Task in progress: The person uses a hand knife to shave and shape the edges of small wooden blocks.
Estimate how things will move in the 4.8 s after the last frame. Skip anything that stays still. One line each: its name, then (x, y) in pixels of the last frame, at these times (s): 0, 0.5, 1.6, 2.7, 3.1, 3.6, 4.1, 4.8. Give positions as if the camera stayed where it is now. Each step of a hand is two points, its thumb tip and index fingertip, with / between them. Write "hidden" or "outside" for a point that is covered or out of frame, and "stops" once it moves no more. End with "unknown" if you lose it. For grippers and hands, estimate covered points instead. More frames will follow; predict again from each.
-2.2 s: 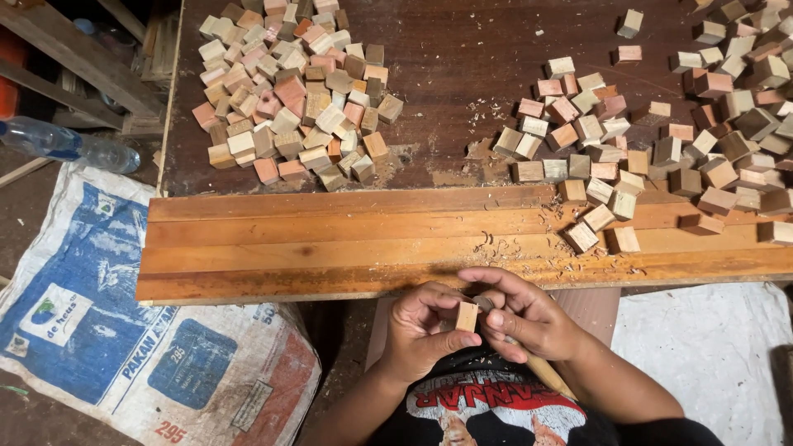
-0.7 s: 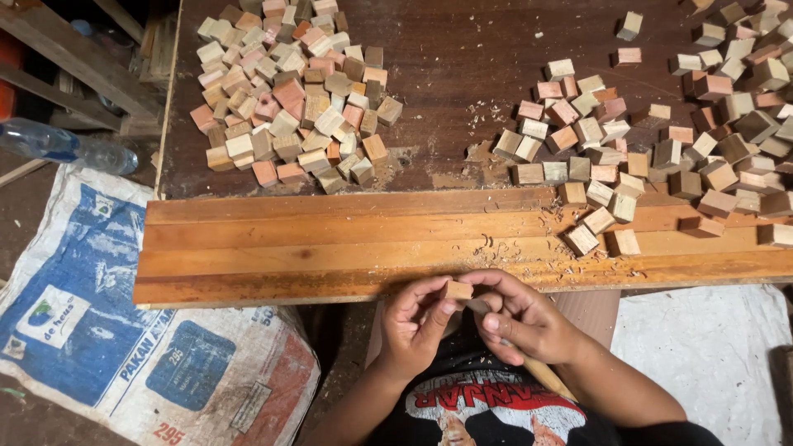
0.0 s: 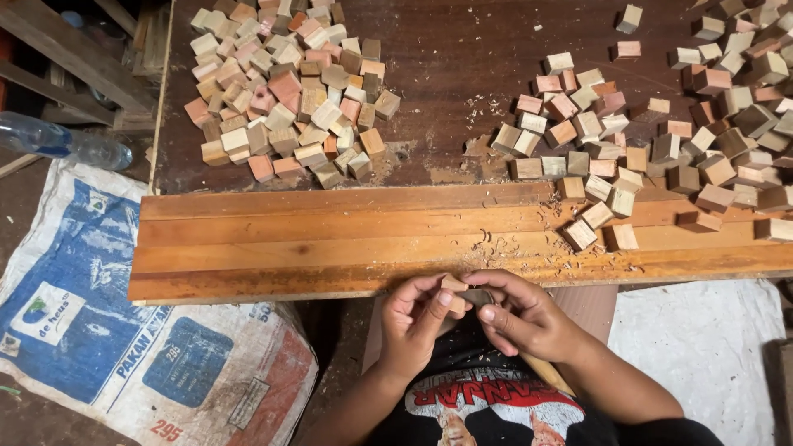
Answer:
left hand: (449, 299)/(453, 283) (457, 310)/(447, 269) (450, 302)/(441, 272) (459, 311)/(449, 281) (452, 319)/(441, 292) (460, 314)/(439, 273) (453, 311)/(442, 281) (454, 308)/(439, 280)
right hand: (484, 315)/(466, 280) (504, 305)/(484, 267) (471, 317)/(452, 273) (479, 316)/(455, 277) (484, 321)/(460, 291) (483, 308)/(461, 280) (479, 317)/(454, 274) (482, 310)/(458, 267)

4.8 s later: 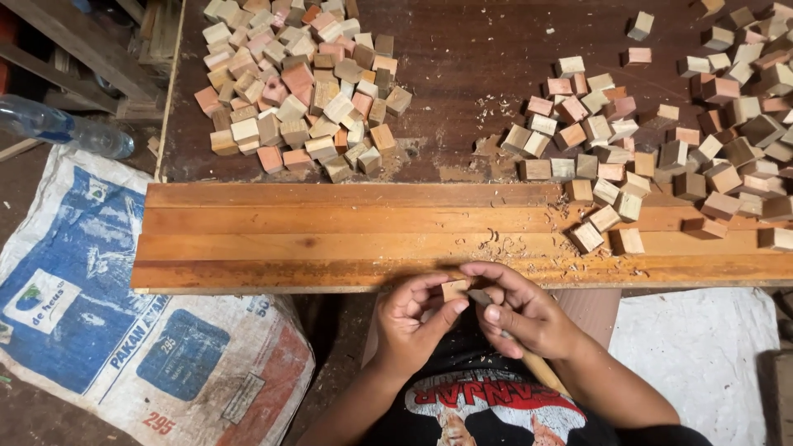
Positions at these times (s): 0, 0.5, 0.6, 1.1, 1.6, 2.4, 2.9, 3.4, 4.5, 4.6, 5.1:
carving knife with long wooden handle: (527, 352) (524, 350) (527, 346) (541, 339) (549, 326) (595, 327) (590, 331) (554, 336) (555, 355) (552, 347) (554, 348)
small tan wooden block: (455, 291) (458, 302) (456, 299) (456, 287) (409, 204) (340, 83) stops
small pale wooden block: (517, 139) (517, 139) (517, 139) (517, 139) (517, 139) (528, 177) (536, 197) (491, 267) (498, 283) (510, 300) (486, 270)
left hand: (460, 308)/(446, 279) (459, 317)/(452, 287) (458, 316)/(449, 283) (463, 298)/(458, 262) (329, 64)/(328, 61) (499, 174)/(504, 174) (525, 204)/(537, 171) (505, 277)/(496, 252) (490, 305)/(484, 273) (501, 318)/(497, 287) (481, 285)/(474, 254)
right hand: (487, 310)/(464, 267) (491, 311)/(469, 284) (497, 308)/(474, 283) (509, 288)/(487, 250) (516, 267)/(497, 247) (583, 267)/(568, 240) (579, 271)/(563, 242) (523, 279)/(506, 248) (522, 309)/(502, 275) (519, 295)/(501, 269) (531, 301)/(507, 247)

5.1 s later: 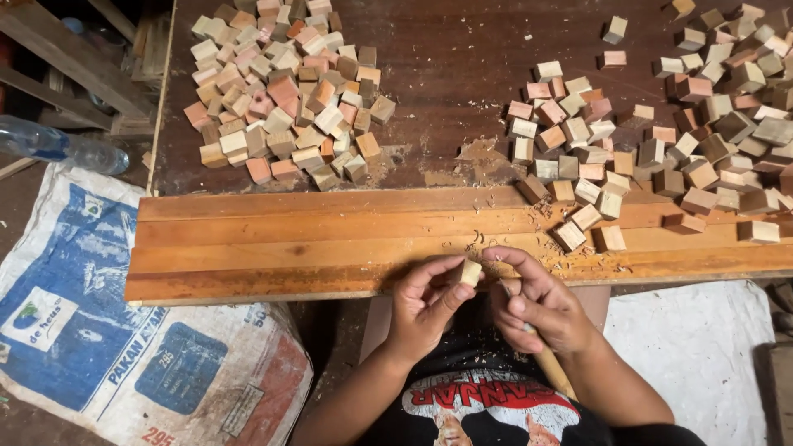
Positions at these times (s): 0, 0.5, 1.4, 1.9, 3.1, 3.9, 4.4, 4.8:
carving knife with long wooden handle: (538, 347) (527, 358) stops
small pale wooden block: (468, 273) (468, 281) (465, 284) (464, 280) (457, 298) (467, 283) (462, 292) (449, 288)
left hand: (466, 289)/(459, 259) (467, 304)/(459, 270) (463, 307)/(458, 272) (469, 298)/(464, 267) (465, 319)/(451, 292) (461, 307)/(459, 275) (450, 298)/(460, 277) (460, 303)/(449, 266)
right hand: (514, 302)/(490, 250) (488, 315)/(471, 269) (485, 318)/(468, 274) (499, 308)/(479, 259) (490, 319)/(469, 291) (492, 316)/(467, 269) (494, 302)/(469, 275) (500, 305)/(475, 271)

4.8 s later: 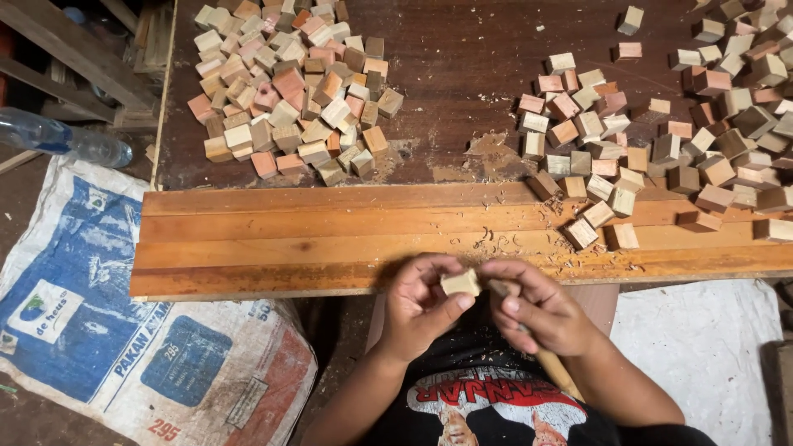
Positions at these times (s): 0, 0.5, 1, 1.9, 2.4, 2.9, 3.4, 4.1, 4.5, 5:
carving knife with long wooden handle: (540, 351) (535, 345) (524, 351) (542, 335) (541, 338) (535, 351) (535, 347) (536, 349) (533, 358) (540, 348)
small pale wooden block: (461, 284) (447, 275) (462, 270) (471, 279) (471, 285) (470, 280) (466, 286) (465, 288) (468, 287) (459, 279)
left hand: (469, 297)/(458, 259) (462, 289)/(444, 257) (462, 289)/(449, 276) (474, 292)/(456, 284) (474, 295)/(462, 284) (468, 302)/(467, 273) (466, 294)/(467, 274) (480, 306)/(460, 268) (471, 311)/(458, 281) (456, 294)/(464, 267)
right hand: (509, 300)/(484, 264) (506, 300)/(483, 267) (481, 307)/(465, 259) (502, 279)/(481, 251) (511, 287)/(487, 256) (498, 308)/(475, 274) (503, 299)/(479, 273) (505, 306)/(480, 281) (493, 318)/(469, 273) (505, 300)/(479, 256)

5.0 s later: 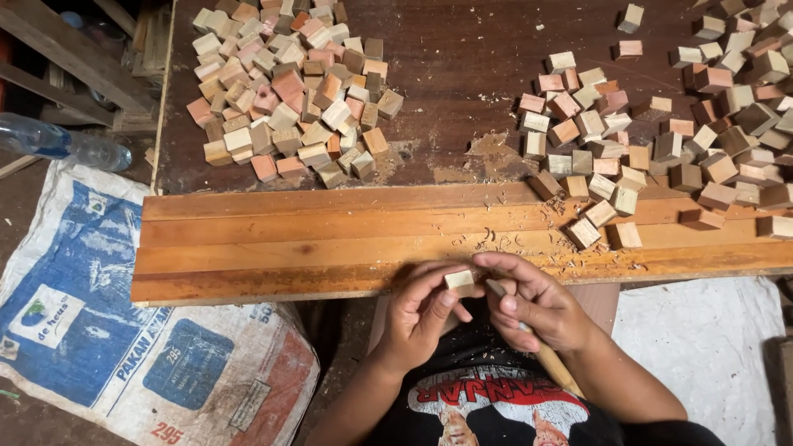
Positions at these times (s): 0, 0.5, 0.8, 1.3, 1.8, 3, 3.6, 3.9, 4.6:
carving knife with long wooden handle: (540, 348) (537, 337) (541, 317) (481, 243) (635, 273) (521, 341) (525, 346) (545, 331) (531, 343)
small pale wooden block: (458, 280) (478, 316) (425, 242) hidden hidden hidden hidden hidden hidden
small light wooden block: (534, 145) (534, 145) (534, 145) (534, 145) hidden (456, 261) (462, 263) (475, 283) (464, 283)
left hand: (455, 295)/(463, 268) (465, 322)/(474, 302) (401, 239)/(396, 215) (337, 125)/(319, 90) (536, 145)/(531, 139) (459, 281)/(448, 251) (462, 281)/(453, 251) (481, 291)/(477, 264) (472, 295)/(463, 269)
right hand: (505, 300)/(478, 256) (499, 288)/(475, 260) (496, 252)/(475, 220) (398, 137)/(389, 114) (620, 157)/(610, 111) (473, 292)/(457, 248) (476, 292)/(460, 248) (510, 275)/(488, 250) (496, 295)/(472, 270)

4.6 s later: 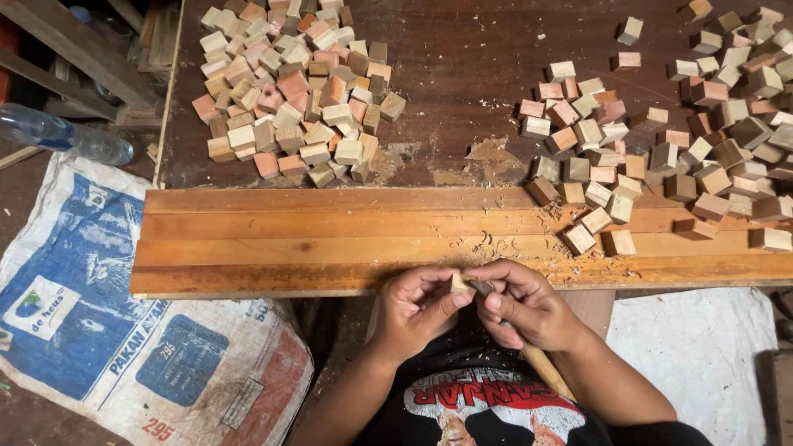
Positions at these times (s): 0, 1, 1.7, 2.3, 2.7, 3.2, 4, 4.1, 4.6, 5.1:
carving knife with long wooden handle: (527, 347) (530, 352) (530, 348) (529, 341) (525, 349) (537, 346) (515, 358) (515, 358) (523, 344) (520, 357)
left hand: (470, 298)/(461, 271) (468, 299)/(455, 262) (469, 312)/(462, 278) (467, 306)/(462, 276) (450, 293)/(450, 270) (457, 295)/(460, 262) (448, 297)/(443, 261) (447, 297)/(443, 261) (458, 294)/(451, 269) (458, 310)/(451, 282)
right hand: (493, 298)/(470, 273) (494, 307)/(470, 262) (494, 299)/(475, 256) (492, 294)/(471, 266) (490, 304)/(463, 268) (510, 298)/(490, 259) (467, 315)/(451, 269) (468, 314)/(451, 269) (483, 296)/(462, 269) (483, 314)/(458, 277)

